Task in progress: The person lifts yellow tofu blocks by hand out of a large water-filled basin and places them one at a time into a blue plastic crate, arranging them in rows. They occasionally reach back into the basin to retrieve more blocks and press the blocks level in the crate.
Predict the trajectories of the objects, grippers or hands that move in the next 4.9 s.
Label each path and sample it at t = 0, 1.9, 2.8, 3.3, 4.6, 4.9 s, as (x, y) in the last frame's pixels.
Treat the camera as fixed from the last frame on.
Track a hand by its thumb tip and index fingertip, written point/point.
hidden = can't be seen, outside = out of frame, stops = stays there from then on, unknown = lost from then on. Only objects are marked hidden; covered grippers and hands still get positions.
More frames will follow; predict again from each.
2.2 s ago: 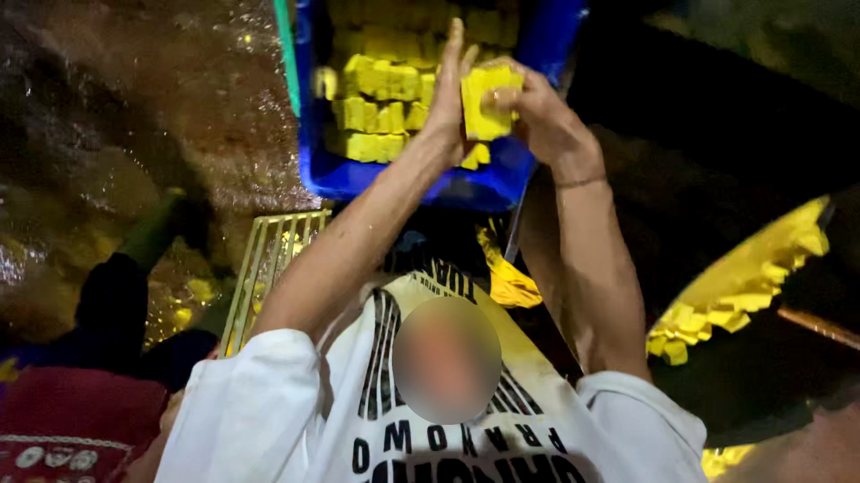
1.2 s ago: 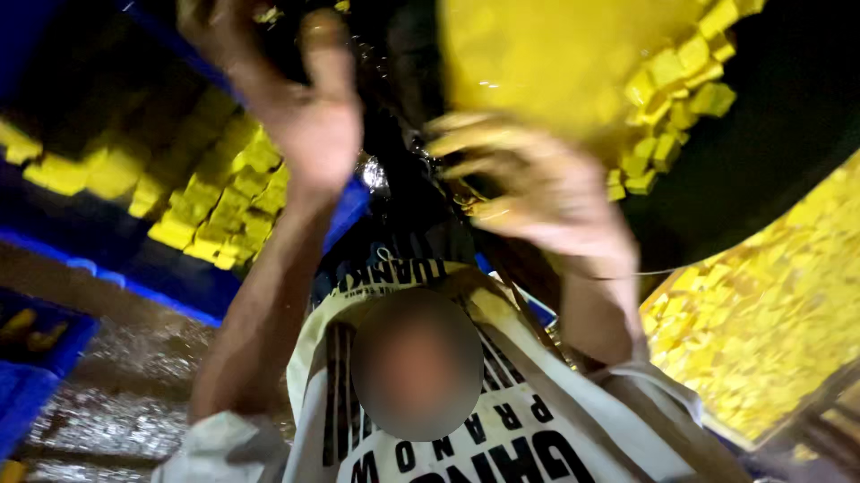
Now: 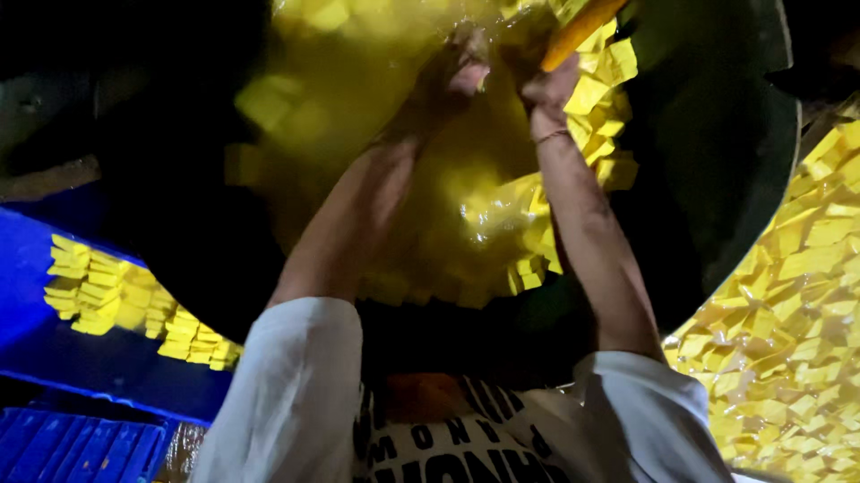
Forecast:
stack of yellow tofu blocks: hidden hidden (192, 310) (186, 274) hidden hidden
right hand: (508, 32)/(523, 29) (418, 144)/(416, 133) (159, 353)/(97, 316) (174, 288)/(174, 257) (539, 183)/(551, 168) (560, 112)/(552, 100)

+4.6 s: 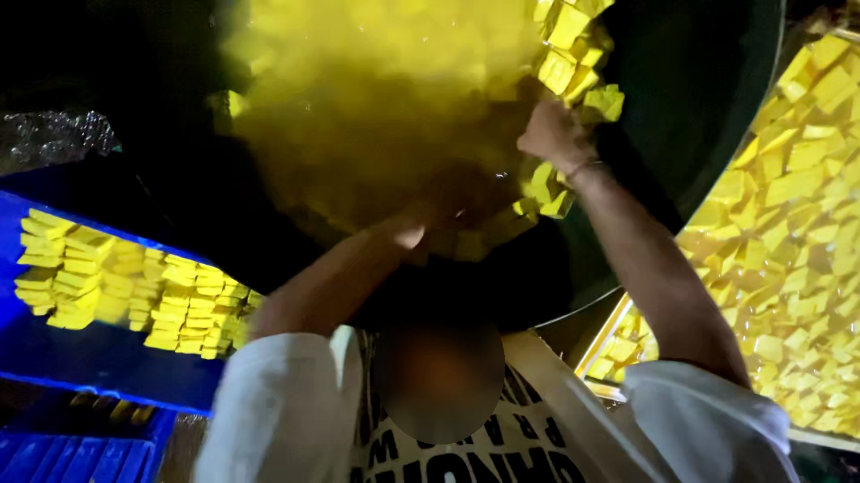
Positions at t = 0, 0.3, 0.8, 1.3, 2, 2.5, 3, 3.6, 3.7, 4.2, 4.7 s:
stack of yellow tofu blocks: hidden hidden (440, 97) (421, 32) hidden hidden (88, 238) (56, 304) (78, 292) (183, 254) (179, 285)
left hand: (475, 199)/(487, 181) (483, 131)/(485, 102) (459, 104)/(457, 70) outside unknown
right hand: (521, 136)/(532, 122) (537, 45)/(529, 37) outside (441, 43)/(442, 26) (454, 89)/(450, 73) (348, 150)/(337, 142) (391, 126)/(376, 116) (398, 59)/(389, 32) (403, 54)/(407, 47) (186, 298)/(155, 272) (137, 324)/(125, 292)

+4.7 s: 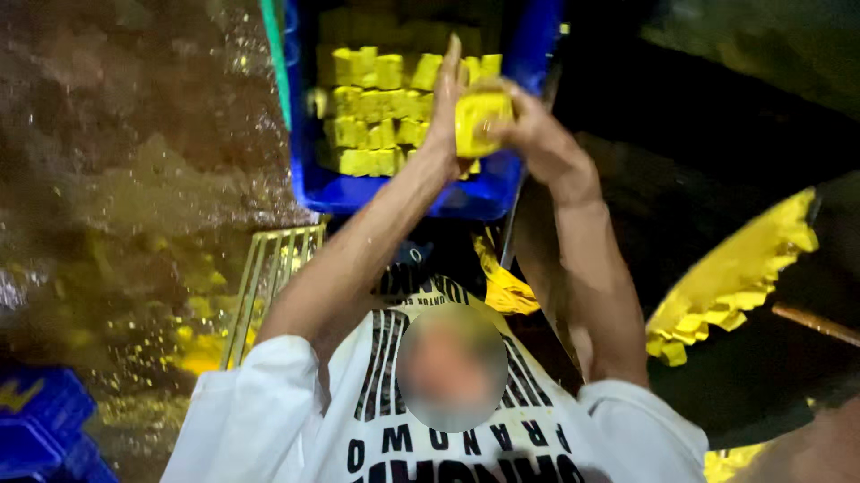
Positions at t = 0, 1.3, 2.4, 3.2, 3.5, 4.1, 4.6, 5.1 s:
stack of yellow tofu blocks: hidden hidden (655, 246) (715, 231) (774, 195) (755, 176) (558, 167) (473, 40)
left hand: (451, 50)/(483, 66) (648, 316)/(657, 307) (681, 239)/(678, 235) (736, 200)/(749, 204) (799, 155)/(803, 163) (756, 144)/(793, 139) (549, 91)/(588, 104) (501, 116)/(502, 79)
right hand: (480, 124)/(473, 75) (648, 330)/(672, 314) (740, 184)/(753, 182) (736, 236)/(747, 226) (738, 177)/(753, 167) (769, 261)/(783, 219) (549, 187)/(595, 112) (438, 39)/(480, 12)

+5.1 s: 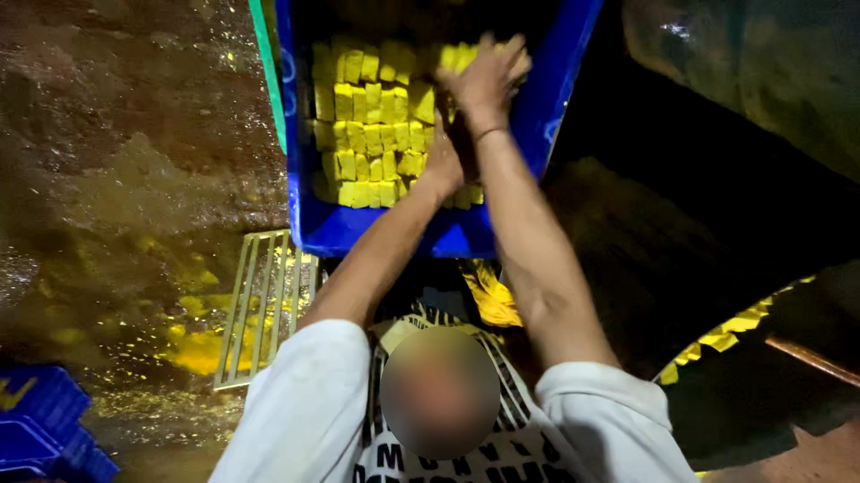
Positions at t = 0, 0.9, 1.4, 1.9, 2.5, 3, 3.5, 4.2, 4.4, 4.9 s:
stack of yellow tofu blocks: hidden hidden hidden (701, 255) (730, 202) (708, 272) (784, 236) (851, 280) (802, 233) (630, 216)
left hand: (499, 137)/(501, 97) (709, 286)/(742, 283) (666, 237)/(691, 226) (720, 244)/(754, 222) (745, 205)/(760, 185) (738, 250)/(744, 256) (805, 199)/(824, 220) outside (811, 207)/(841, 207) (602, 153)/(642, 139)
right hand: (432, 59)/(479, 28) (667, 319)/(691, 311) (635, 257)/(639, 261) (731, 196)/(742, 198) (731, 274)/(729, 264) (710, 285)/(716, 281) (789, 226)/(814, 219) (686, 202)/(696, 193) (730, 260)/(740, 240) (645, 260)/(692, 209)

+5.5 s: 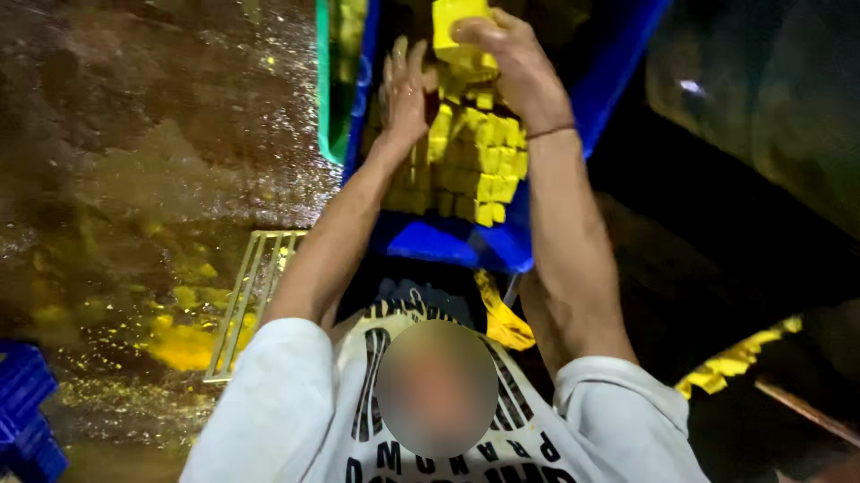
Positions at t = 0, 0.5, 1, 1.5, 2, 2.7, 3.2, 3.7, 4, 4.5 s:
stack of yellow tofu blocks: hidden hidden hidden hidden hidden (719, 293) (724, 326) (784, 279) (806, 313) (768, 282)
left hand: (445, 58)/(435, 25) (434, 91)/(413, 45) (751, 308)/(771, 294) (616, 300)/(631, 294) (667, 283)/(679, 274) (738, 298)/(739, 296) (744, 305)/(749, 313) (801, 252)/(816, 254) (828, 283)/(842, 298) (783, 254)/(808, 253)
right hand: (451, 20)/(453, 14) (518, 104)/(522, 72) (730, 408)/(750, 397) (600, 312)/(614, 300) (703, 294)/(716, 288) (702, 330)/(708, 325) (744, 332)/(758, 331) (753, 286)/(761, 278) (692, 264)/(702, 258) (743, 348)/(751, 334)

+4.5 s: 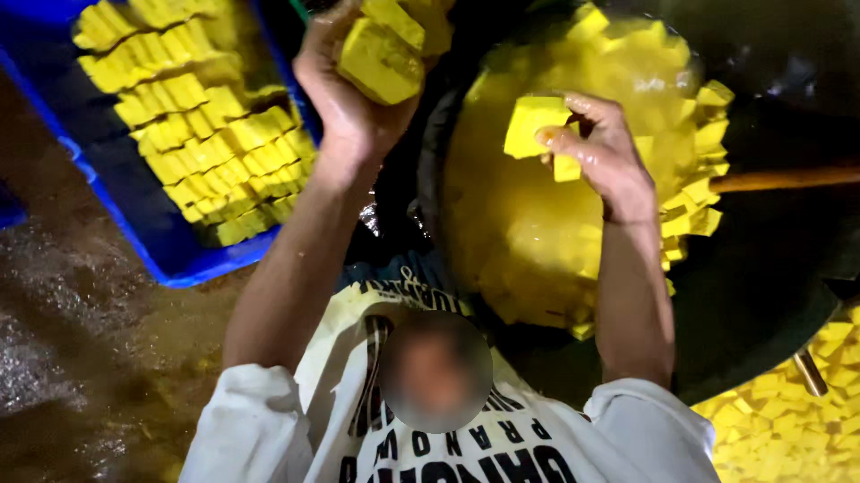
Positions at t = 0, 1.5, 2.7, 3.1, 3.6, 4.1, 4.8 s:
stack of yellow tofu blocks: (392, 48) (258, 87) hidden hidden hidden hidden hidden
stack of yellow tofu blocks: hidden hidden hidden hidden (538, 127) (440, 25) (260, 48)
left hand: (341, 11)/outside (292, 124)/(270, 89) (512, 172)/(514, 154) (493, 170)/(489, 155) (548, 137)/(549, 114) (422, 20)/outside (230, 45)/(268, 30)
right hand: (538, 138)/(539, 118) (206, 61)/(224, 22) (503, 217)/(512, 205) (559, 192)/(562, 177) (584, 85)/(596, 68) (516, 125)/(521, 93) (220, 40)/(219, 16)

